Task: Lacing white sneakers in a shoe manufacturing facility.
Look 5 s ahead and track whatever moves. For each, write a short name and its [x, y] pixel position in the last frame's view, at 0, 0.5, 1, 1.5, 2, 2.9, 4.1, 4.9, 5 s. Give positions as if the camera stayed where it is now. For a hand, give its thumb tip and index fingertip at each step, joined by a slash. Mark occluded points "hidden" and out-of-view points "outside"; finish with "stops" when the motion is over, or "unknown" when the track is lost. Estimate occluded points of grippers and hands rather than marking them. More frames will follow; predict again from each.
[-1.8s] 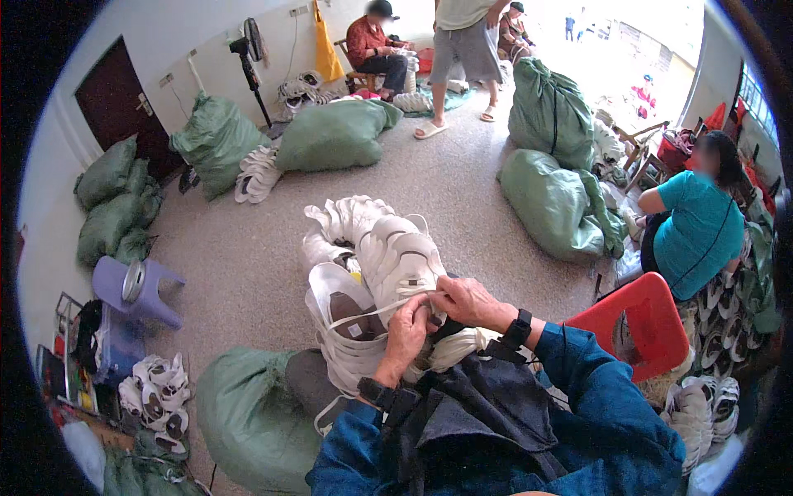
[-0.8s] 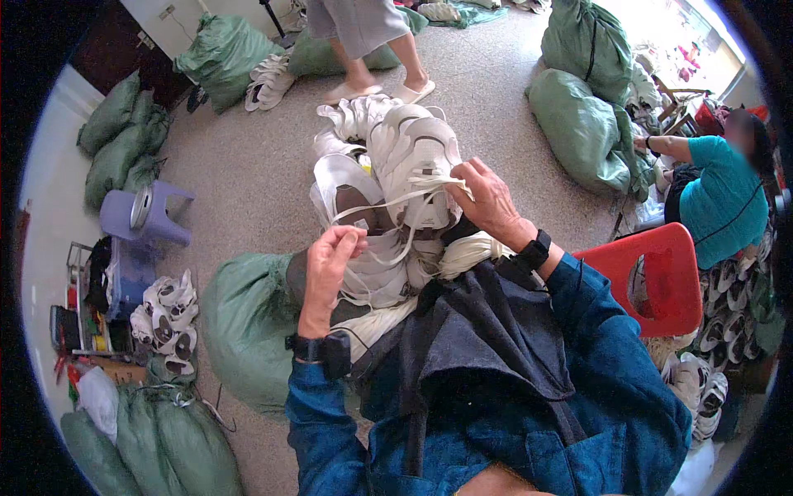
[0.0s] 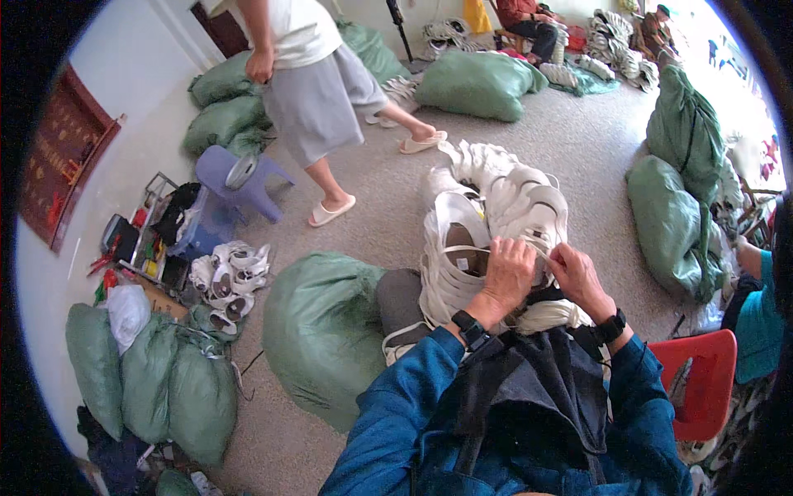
white shoelace: [530, 246] [532, 234] [521, 263] [530, 251] [534, 247] [538, 247] [533, 251] [492, 248] [494, 248]
left hand: [533, 263]/[528, 254] [539, 251]/[536, 249] [452, 318]/[451, 315] [519, 275]/[516, 260] [527, 244]/[523, 245] [535, 260]/[534, 249] [524, 254]/[528, 241] [341, 246]/[346, 238] [328, 246]/[331, 238]
right hand: [552, 262]/[558, 260] [545, 267]/[553, 255] [557, 258]/[561, 244] [550, 262]/[558, 252] [548, 253]/[544, 240] [551, 263]/[560, 251] stops

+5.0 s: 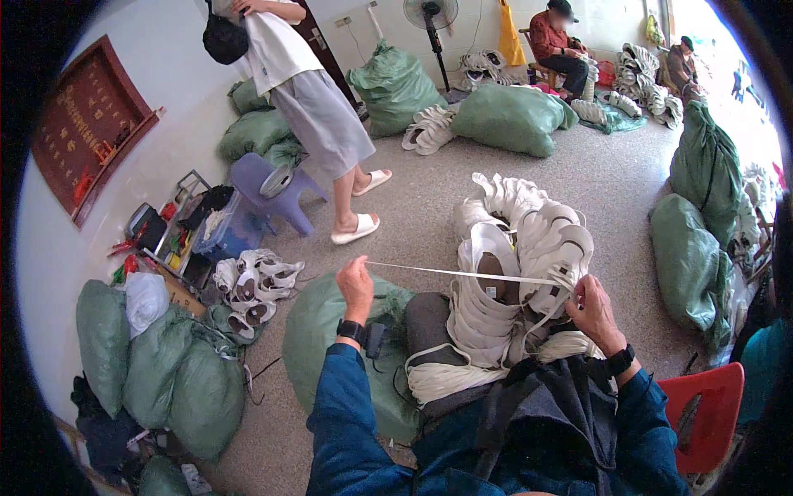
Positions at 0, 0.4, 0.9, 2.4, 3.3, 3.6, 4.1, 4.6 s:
white shoelace: [520, 280] [512, 282] [522, 285] [538, 298] [553, 276] [554, 268] [552, 266] [565, 272]
left hand: [362, 264]/[366, 258] [428, 286]/[430, 284] [450, 321]/[456, 310] [465, 278]/[476, 263] [533, 268]/[534, 268] [537, 268]/[537, 265] [534, 267]/[535, 266] [540, 286]/[536, 266]
right hand: [573, 300]/[581, 290] [595, 284]/[513, 335] unknown

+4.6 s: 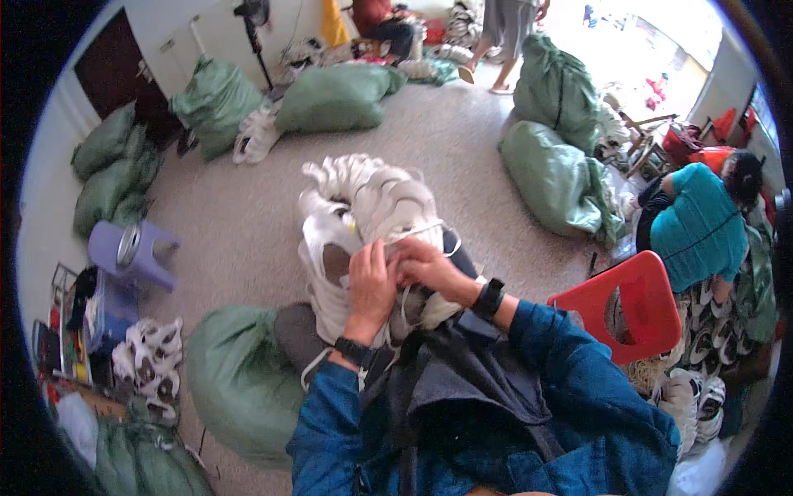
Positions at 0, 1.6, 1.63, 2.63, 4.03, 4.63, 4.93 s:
white shoelace: [415, 233] [403, 258] [411, 257] [412, 245] [405, 231] [401, 237] [401, 237]
left hand: [394, 257]/[382, 238] [379, 246]/[375, 239] [379, 246]/[375, 239] [388, 238]/[386, 230] [388, 228]/[389, 222] [383, 239]/[381, 236] [383, 235]/[378, 232]
right hand: [403, 264]/[392, 247] [443, 276]/[448, 277] [461, 282]/[464, 281] [447, 262]/[445, 258] [420, 238]/[416, 215] stops

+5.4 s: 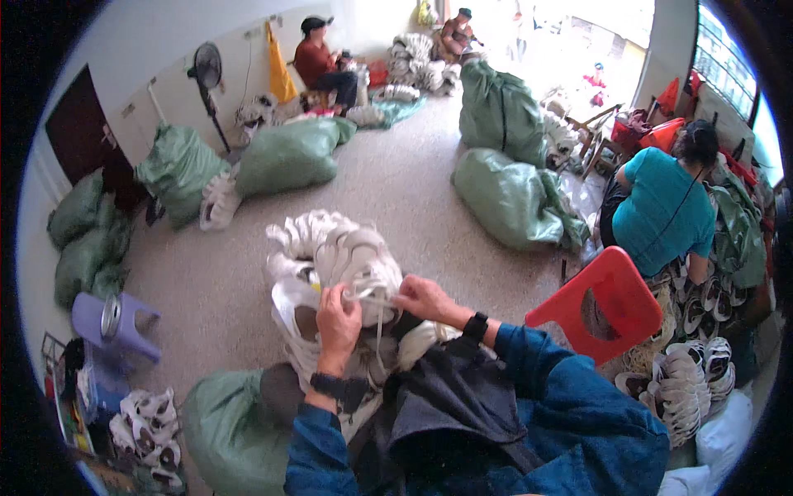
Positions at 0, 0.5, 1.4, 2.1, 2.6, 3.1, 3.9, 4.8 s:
white shoelace: [369, 298] [377, 296] [395, 280] [398, 273] [399, 267] [377, 290] [434, 280] [391, 297]
white sneaker upper: [372, 288] [373, 277] [373, 273] [374, 271] [374, 271] [373, 275] [374, 279] [386, 283]
left hand: [355, 300]/[345, 286] [357, 296]/[346, 280] [390, 303]/[383, 291] [386, 296]/[384, 287] [377, 301]/[381, 289] [385, 332]/[389, 317] [373, 325]/[372, 319] [378, 312]/[386, 304]
right hand: [394, 297]/[403, 294] [404, 306]/[415, 314] [427, 277]/[433, 294] [432, 260]/[431, 277] [435, 248]/[434, 263] [394, 294]/[383, 289] [561, 227]/[556, 223] [412, 313]/[413, 315]

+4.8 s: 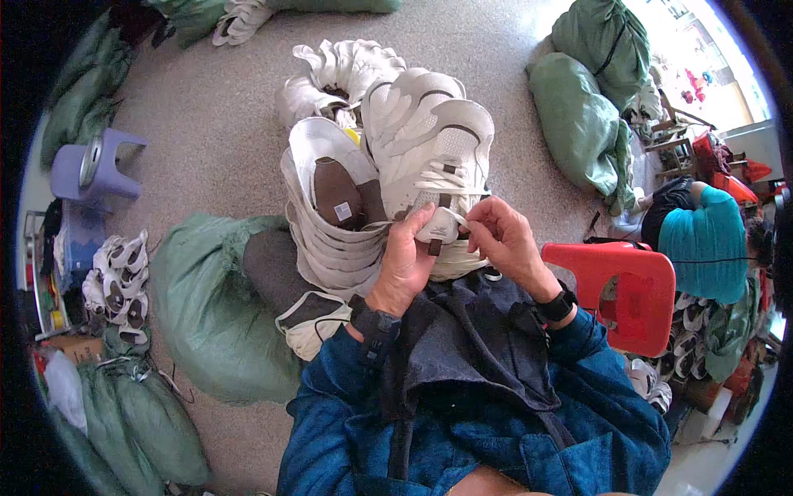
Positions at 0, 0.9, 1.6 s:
right hand: [470, 224]/[469, 226] [466, 213]/[468, 209] [463, 205]/[464, 198]

